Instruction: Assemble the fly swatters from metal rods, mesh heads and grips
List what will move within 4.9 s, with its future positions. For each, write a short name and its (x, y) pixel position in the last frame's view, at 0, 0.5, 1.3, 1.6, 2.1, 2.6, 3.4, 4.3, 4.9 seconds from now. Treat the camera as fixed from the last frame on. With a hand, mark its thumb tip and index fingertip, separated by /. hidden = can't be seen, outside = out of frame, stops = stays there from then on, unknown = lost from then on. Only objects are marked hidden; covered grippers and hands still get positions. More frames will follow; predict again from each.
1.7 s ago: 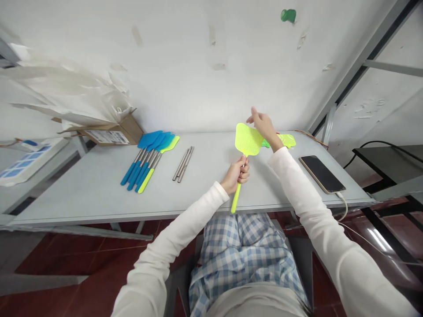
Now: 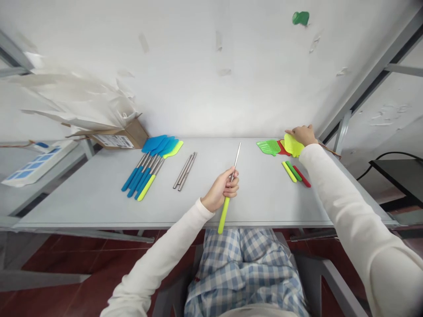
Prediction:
yellow mesh swatter head: (293, 145) (295, 148) (303, 148) stops
metal telescopic rod: (235, 164) (247, 167) (256, 169) (250, 163) (250, 147) (249, 148) (242, 146) (212, 143) (205, 154)
yellow handle grip: (223, 216) (233, 218) (233, 212) (228, 206) (217, 169) (228, 155) (224, 153) (224, 154) (222, 163)
left hand: (237, 166)/(235, 177) (249, 171)/(246, 181) (255, 173)/(254, 179) (251, 164)/(251, 171) (240, 147)/(242, 145) (232, 157)/(230, 159) (229, 154)/(227, 155) (219, 141)/(221, 146) (207, 139)/(205, 155)
right hand: (286, 131)/(293, 137) (283, 145)/(291, 137) (253, 123)/(246, 134) (228, 125)/(223, 142) (249, 127)/(254, 135) (260, 119)/(260, 130) (240, 110)/(240, 126) (227, 155)/(230, 158) (223, 168)/(226, 166)

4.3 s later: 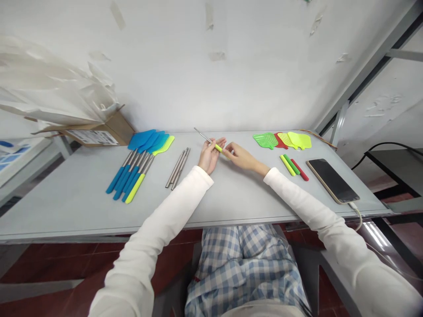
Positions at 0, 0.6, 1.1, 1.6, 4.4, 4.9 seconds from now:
metal telescopic rod: (206, 137) (201, 152) (208, 154) (216, 153) (193, 166) (186, 163)
yellow handle grip: (219, 149) (218, 159) (224, 165) (232, 160) (267, 164) (274, 160)
left hand: (214, 136)/(215, 141) (201, 133)/(199, 151) (211, 142)/(203, 151) (219, 136)/(214, 148) (205, 139)/(198, 143) (196, 164)/(196, 149)
right hand: (222, 150)/(226, 153) (219, 164)/(222, 162) (223, 169)/(225, 175) (229, 153)/(231, 164) (266, 166)/(270, 171) (285, 161)/(286, 157)

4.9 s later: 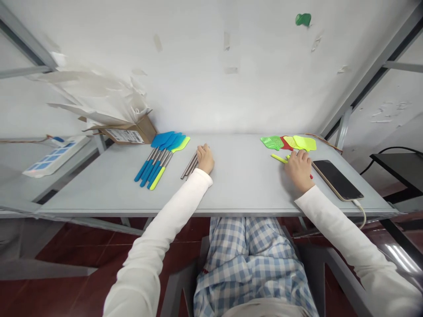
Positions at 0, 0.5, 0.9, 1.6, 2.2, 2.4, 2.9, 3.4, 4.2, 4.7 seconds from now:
yellow handle grip: (280, 158) hidden hidden (290, 160) stops
yellow mesh swatter head: (183, 144) (183, 144) (183, 144) (183, 144) (246, 134) (269, 141) (277, 132) (257, 136) (251, 138) (254, 136)
metal telescopic rod: (167, 160) (167, 160) (167, 160) (173, 158) (222, 155) (242, 152) (262, 155) (254, 155) (247, 158) (249, 155)
yellow handle grip: (157, 179) (157, 179) (157, 179) (168, 175) (201, 167) (212, 164) (251, 176) (250, 175) (244, 181) (242, 176)
left hand: (208, 162)/(208, 148) (199, 157)/(202, 153) (197, 159)/(202, 154) (173, 164)/(172, 161) (219, 161)/(221, 155) (237, 158)/(244, 152) (267, 145)/(268, 152) (258, 145)/(256, 151) (250, 151)/(250, 153) (250, 148)/(250, 151)
right hand: (290, 161)/(291, 158) (284, 154)/(283, 151) (283, 155)/(283, 152) (258, 157)/(254, 159) (252, 157)/(249, 152) (266, 142)/(256, 144) (270, 135)/(272, 142) (261, 131)/(260, 143) (254, 135)/(257, 145) (254, 135)/(255, 144)

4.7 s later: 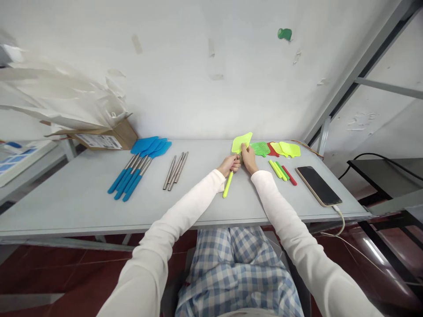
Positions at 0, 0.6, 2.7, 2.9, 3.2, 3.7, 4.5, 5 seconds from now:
yellow mesh swatter head: (241, 143) (245, 138) (281, 145) (279, 148) stops
metal telescopic rod: (235, 162) (240, 162) (229, 155) (228, 154) (234, 160) (235, 150) (237, 151) (215, 148)
yellow handle grip: (228, 184) (234, 186) (226, 187) (230, 187) (227, 190) (227, 181) (226, 171) (225, 165)
left hand: (238, 154)/(238, 157) (243, 151)/(243, 158) (229, 158)/(235, 153) (229, 153)/(233, 148) (234, 158)/(241, 155) (235, 159)/(236, 159) (229, 158)/(233, 154) (224, 148)/(219, 147)
right hand: (241, 141)/(242, 149) (247, 132)/(241, 136) (288, 145)/(293, 140) (289, 148)/(292, 142) (253, 130)/(251, 133) (239, 127)/(237, 134) (247, 140)/(241, 145) (226, 152)/(225, 154)

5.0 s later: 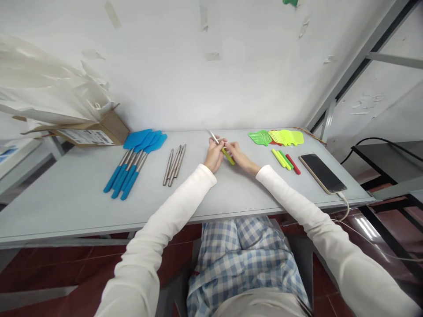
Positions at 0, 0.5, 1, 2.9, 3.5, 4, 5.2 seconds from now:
metal telescopic rod: (215, 139) (202, 143) (176, 148) (173, 161) stops
yellow handle grip: (228, 157) (220, 154) (227, 173) (276, 155) stops
blue mesh swatter head: (157, 142) (157, 142) (157, 142) (157, 142) (230, 137) (257, 134) (263, 129)
metal telescopic rod: (141, 161) (141, 161) (141, 161) (148, 159) (202, 150) (229, 152) (231, 155)
blue handle grip: (130, 185) (130, 185) (130, 185) hidden (161, 168) (198, 170) (189, 182)
left hand: (225, 139)/(220, 139) (205, 132)/(200, 144) (181, 134)/(170, 137) (150, 167)/(146, 163) (199, 156)/(203, 151) (239, 152)/(238, 149) (231, 159)/(230, 163)
right hand: (227, 143)/(227, 146) (221, 158)/(223, 160) (227, 173)/(229, 179) (237, 156)/(233, 155) (243, 140)/(240, 136) (256, 130)/(259, 132) (274, 111)/(275, 128)

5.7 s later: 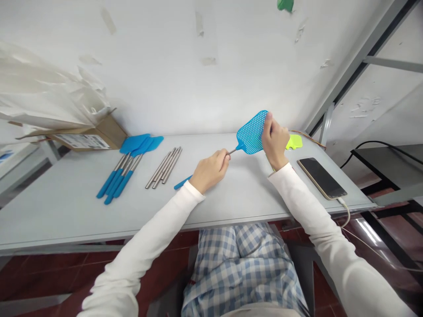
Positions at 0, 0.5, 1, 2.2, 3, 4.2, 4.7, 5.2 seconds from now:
blue mesh swatter head: (253, 133) (254, 127) (275, 106) (291, 135) (287, 138) stops
metal telescopic rod: (220, 158) (228, 160) (217, 186) (207, 132) (203, 126) (211, 148) (213, 146) (208, 147)
blue handle grip: (182, 183) (180, 204) (178, 230) (215, 165) (224, 163) (228, 162) (228, 160) (220, 161)
left hand: (227, 157)/(229, 160) (242, 151)/(242, 153) (235, 162)/(229, 169) (203, 106)/(207, 125) (200, 107)/(208, 122) (196, 133)/(204, 139) (210, 141)/(219, 145) (207, 145)/(204, 144)
right hand: (266, 113)/(260, 127) (273, 102)/(256, 115) (292, 91)/(271, 106) (284, 124)/(285, 126) (218, 157)/(218, 168) (228, 160)/(230, 172) (226, 159)/(228, 169) (221, 164)/(223, 174)

